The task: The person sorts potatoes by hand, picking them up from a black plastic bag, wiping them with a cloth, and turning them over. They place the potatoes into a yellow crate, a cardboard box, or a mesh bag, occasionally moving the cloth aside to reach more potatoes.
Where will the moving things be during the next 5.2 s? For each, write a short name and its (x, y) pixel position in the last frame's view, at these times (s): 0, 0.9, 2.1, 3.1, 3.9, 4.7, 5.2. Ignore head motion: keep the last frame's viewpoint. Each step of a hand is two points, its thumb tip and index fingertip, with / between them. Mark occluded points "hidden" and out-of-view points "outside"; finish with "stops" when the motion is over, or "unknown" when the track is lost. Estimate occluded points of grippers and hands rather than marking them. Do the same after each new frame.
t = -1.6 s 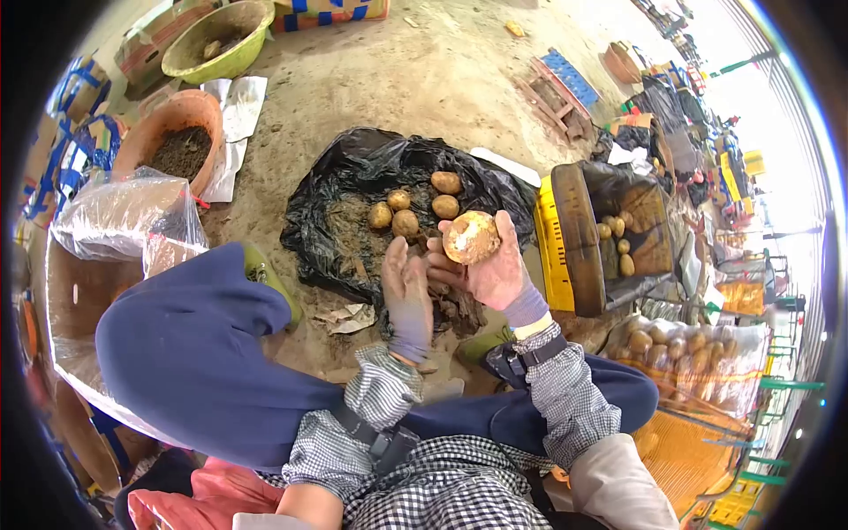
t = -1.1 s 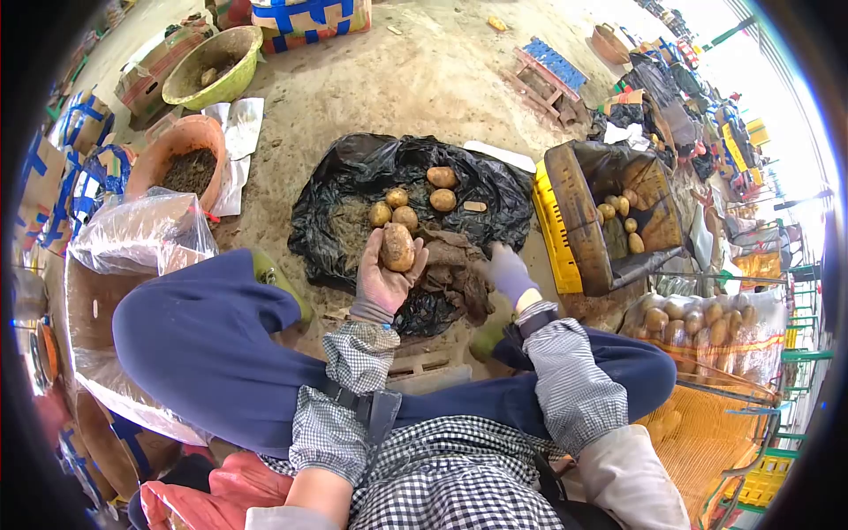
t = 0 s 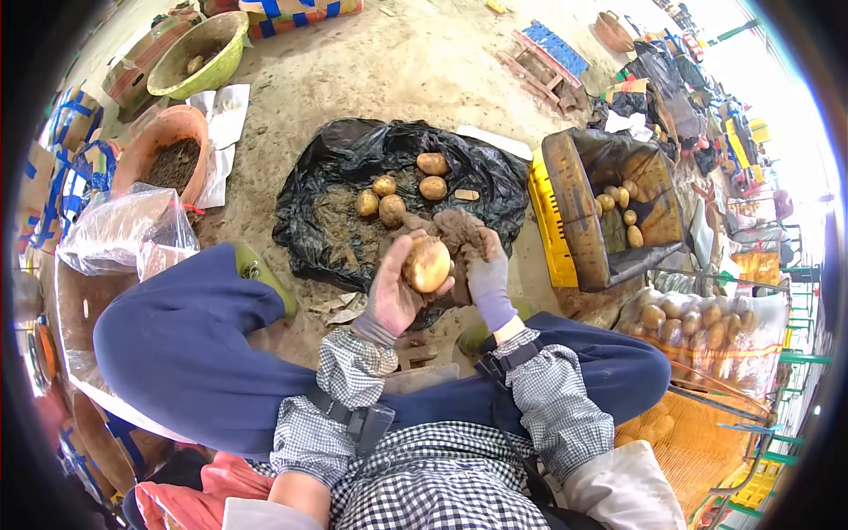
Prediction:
large round potato: (425, 264) (418, 269) hidden (417, 253) (522, 228) hidden hidden
brown cloth: (454, 238) (427, 242) (420, 246) (472, 249) (441, 277) stops
left hand: (401, 242)/(426, 235) (403, 248)/(431, 246) (401, 272)/(424, 266) (381, 231)/(417, 215) (363, 239)/(395, 220) (407, 242)/(424, 245) (403, 247)/(417, 247)
right hand: (472, 255)/(472, 230) (420, 283)/(425, 244) (412, 287)/(422, 251) (465, 248)/(478, 227) (549, 219)/(526, 205) unknown

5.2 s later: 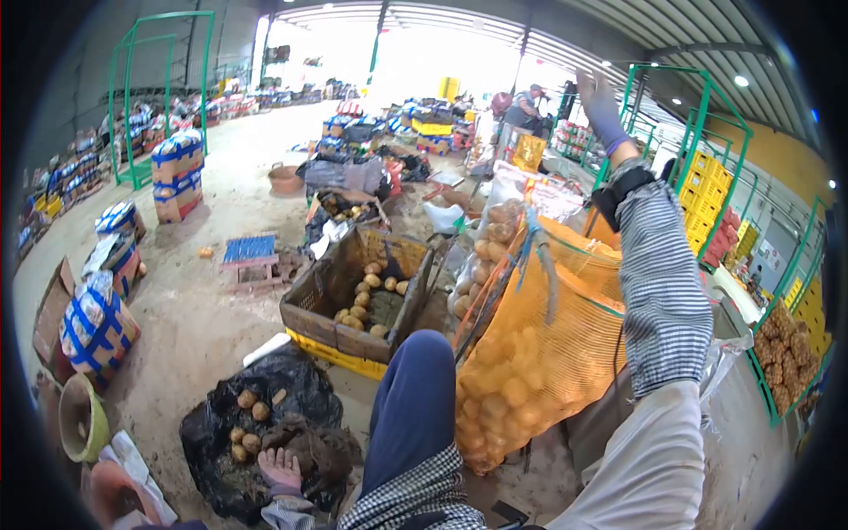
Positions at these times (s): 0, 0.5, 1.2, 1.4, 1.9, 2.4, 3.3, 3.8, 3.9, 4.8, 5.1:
brown cloth: (314, 447) (314, 447) (314, 447) (314, 447) (314, 447) (314, 447) (314, 447) (314, 447) (314, 447) (253, 436) (269, 440)
large oblong potato: (246, 399) (246, 399) (238, 397) (228, 394) (221, 422) (224, 426) (227, 430) (239, 432) (237, 433) (260, 450) (273, 450)
left hand: (258, 452)/(270, 446) (265, 454)/(275, 451) (247, 458)/(259, 457) (248, 454)/(258, 452) (213, 438)/(214, 426) (219, 443)/(211, 429) (230, 442)/(214, 425) (222, 437)/(227, 426) (221, 438)/(230, 429) (243, 451)/(253, 441) (256, 445)/(264, 441)
right hand: (573, 72)/(593, 66) (213, 244)/(212, 231) (245, 405)/(238, 389) (222, 395)/(226, 393) (231, 435)/(219, 407) (244, 432)/(224, 404) (242, 437)/(231, 408) (251, 438)/(237, 411) (252, 432)/(241, 408) (259, 453)/(256, 446) (260, 424)/(257, 422)

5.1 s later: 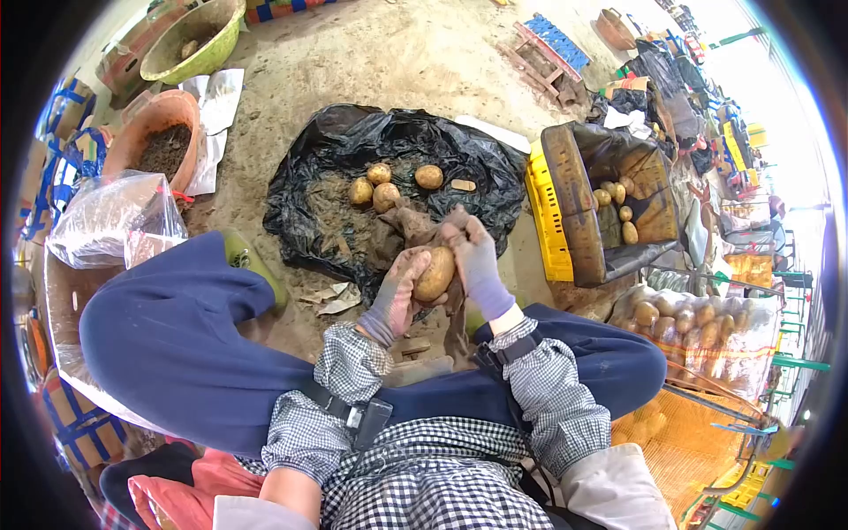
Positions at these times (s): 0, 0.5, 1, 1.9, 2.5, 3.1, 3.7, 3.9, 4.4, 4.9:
brown cloth: (421, 233) (459, 225) (448, 218) (448, 233) (418, 227) (416, 231) (416, 237) (422, 233) (413, 231) (447, 238)
large oblong potato: (433, 273) (409, 240) (383, 234) (377, 225) (397, 259) (422, 270) (407, 272) (411, 264) (392, 248) (411, 246)
left hand: (422, 251)/(429, 248) (383, 227)/(407, 220) (358, 220)/(383, 217) (346, 217)/(375, 207) (383, 234)/(400, 225) (415, 249)/(422, 245) (382, 239)/(397, 239) (381, 232)/(396, 237) (371, 224)/(396, 218) (395, 232)/(413, 228)
right hand: (448, 225)/(445, 218) (503, 230)/(501, 204) (513, 209)/(499, 204) (432, 273)/(435, 256) (405, 242)/(414, 234) (426, 230)/(427, 229) (410, 247)/(416, 238) (426, 237)/(429, 230) (418, 248)/(426, 231) (456, 219)/(461, 213)

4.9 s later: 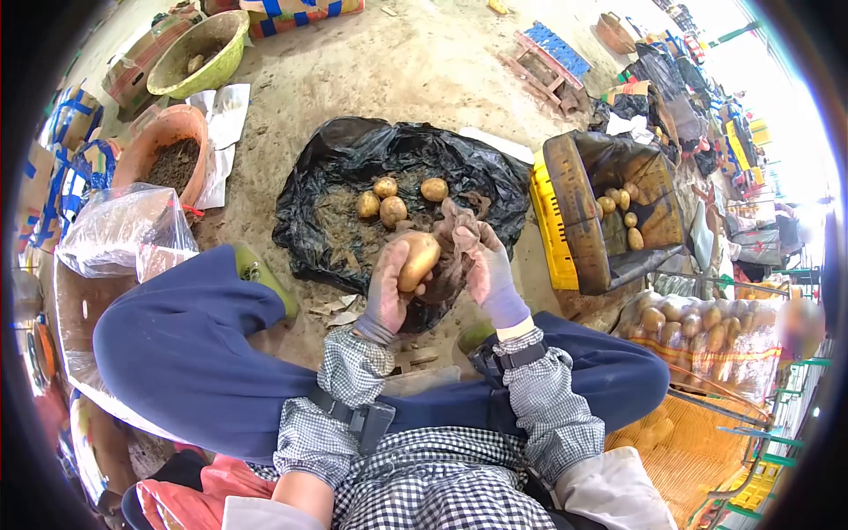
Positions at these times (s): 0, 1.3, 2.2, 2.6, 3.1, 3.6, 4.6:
brown cloth: (453, 249) (444, 257) (455, 255) (429, 255) (445, 261) (449, 254) (426, 245)
large oblong potato: (416, 260) (405, 256) (423, 258) (407, 268) (396, 256) (414, 261) (400, 276)
left hand: (400, 246)/(418, 242) (388, 242)/(408, 239) (442, 272)/(418, 233) (383, 248)/(415, 243) (367, 237)/(406, 238) (384, 245)/(425, 247) (380, 249)/(409, 253)
right hand: (459, 233)/(464, 226) (453, 246)/(454, 224) (461, 243)/(463, 235) (421, 281)/(425, 267) (455, 244)/(458, 232) (449, 238)/(450, 231) (417, 274)/(409, 268)

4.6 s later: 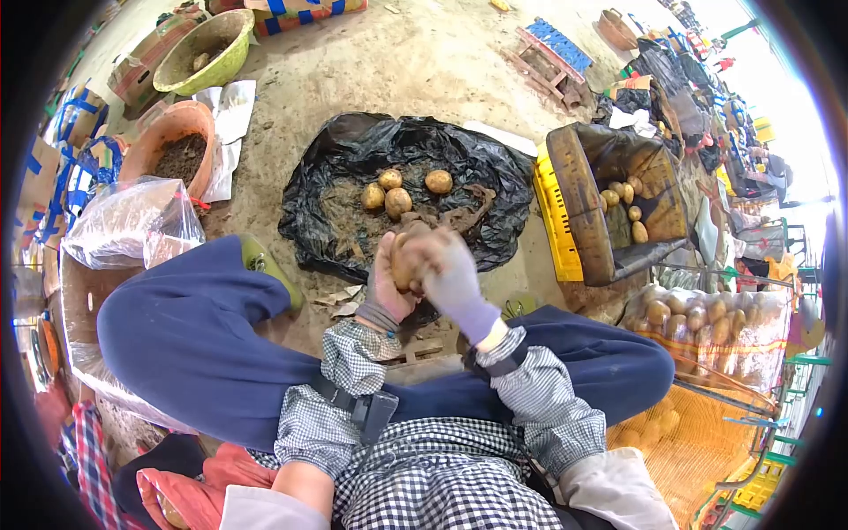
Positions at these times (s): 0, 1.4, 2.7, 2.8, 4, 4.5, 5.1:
brown cloth: (431, 236) (455, 230) stops
large oblong potato: (404, 261) (411, 233) (405, 265) (394, 263) (414, 257) (425, 287) (426, 256)
round brown potato: (398, 203) (398, 203) (398, 203) (398, 203) (421, 206) (461, 237) (480, 222)
left hand: (385, 235)/(414, 238) (379, 223)/(408, 210) (373, 241)/(398, 245) (362, 243)/(387, 246) (396, 217)/(402, 196) (412, 239)/(428, 219) (386, 232)/(423, 225)
right hand: (421, 257)/(413, 251) (516, 196)/(521, 178) (434, 201)/(434, 186) (415, 222)/(411, 210) (424, 213)/(425, 176) (490, 202)/(456, 204) (517, 213)/(474, 208)

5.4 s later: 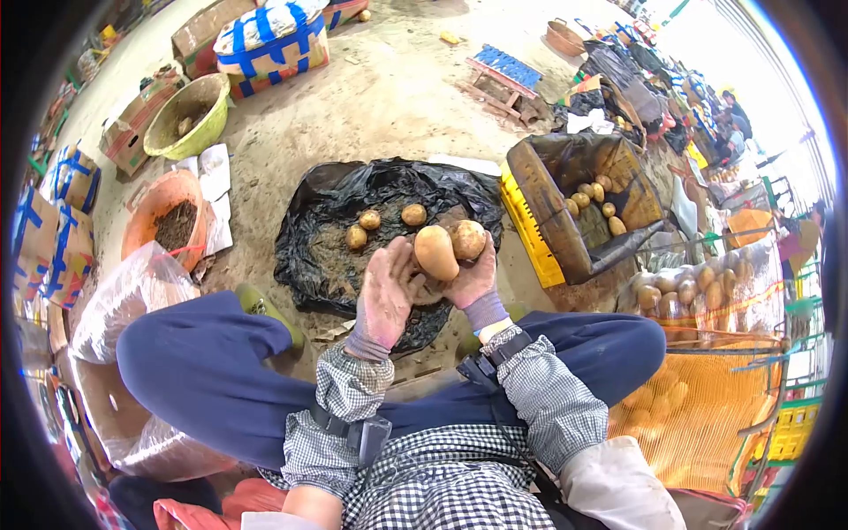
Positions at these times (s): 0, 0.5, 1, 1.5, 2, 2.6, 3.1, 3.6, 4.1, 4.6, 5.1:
large oblong potato: (436, 253) (518, 194) hidden hidden hidden hidden hidden hidden hidden hidden hidden
round brown potato: (468, 240) (561, 192) hidden hidden hidden hidden hidden hidden hidden hidden hidden
small round potato: (413, 215) (413, 215) (413, 215) (413, 215) (413, 215) (408, 214) (398, 219) (387, 224) (340, 251) (365, 242) (423, 244)
small round potato: (370, 220) (370, 220) (370, 220) (370, 220) (370, 220) (370, 220) (365, 220) (372, 208) (347, 234) (343, 229) (403, 215)
small oval potato: (355, 236) (355, 236) (355, 236) (355, 236) (355, 236) (355, 236) (355, 236) (355, 236) (365, 235) (377, 234) (392, 232)
left hand: (373, 255)/(407, 239) (369, 251)/(393, 241) (416, 249)/(437, 250) (432, 257)/(442, 266) (428, 279)/(434, 279) (377, 273)/(387, 270) (382, 267)/(384, 264) (378, 264)/(385, 264) (393, 272)/(396, 269) (371, 270)/(372, 270) (361, 243)/(345, 236)
right hand: (493, 230)/(445, 225) (597, 195)/(530, 161) unknown

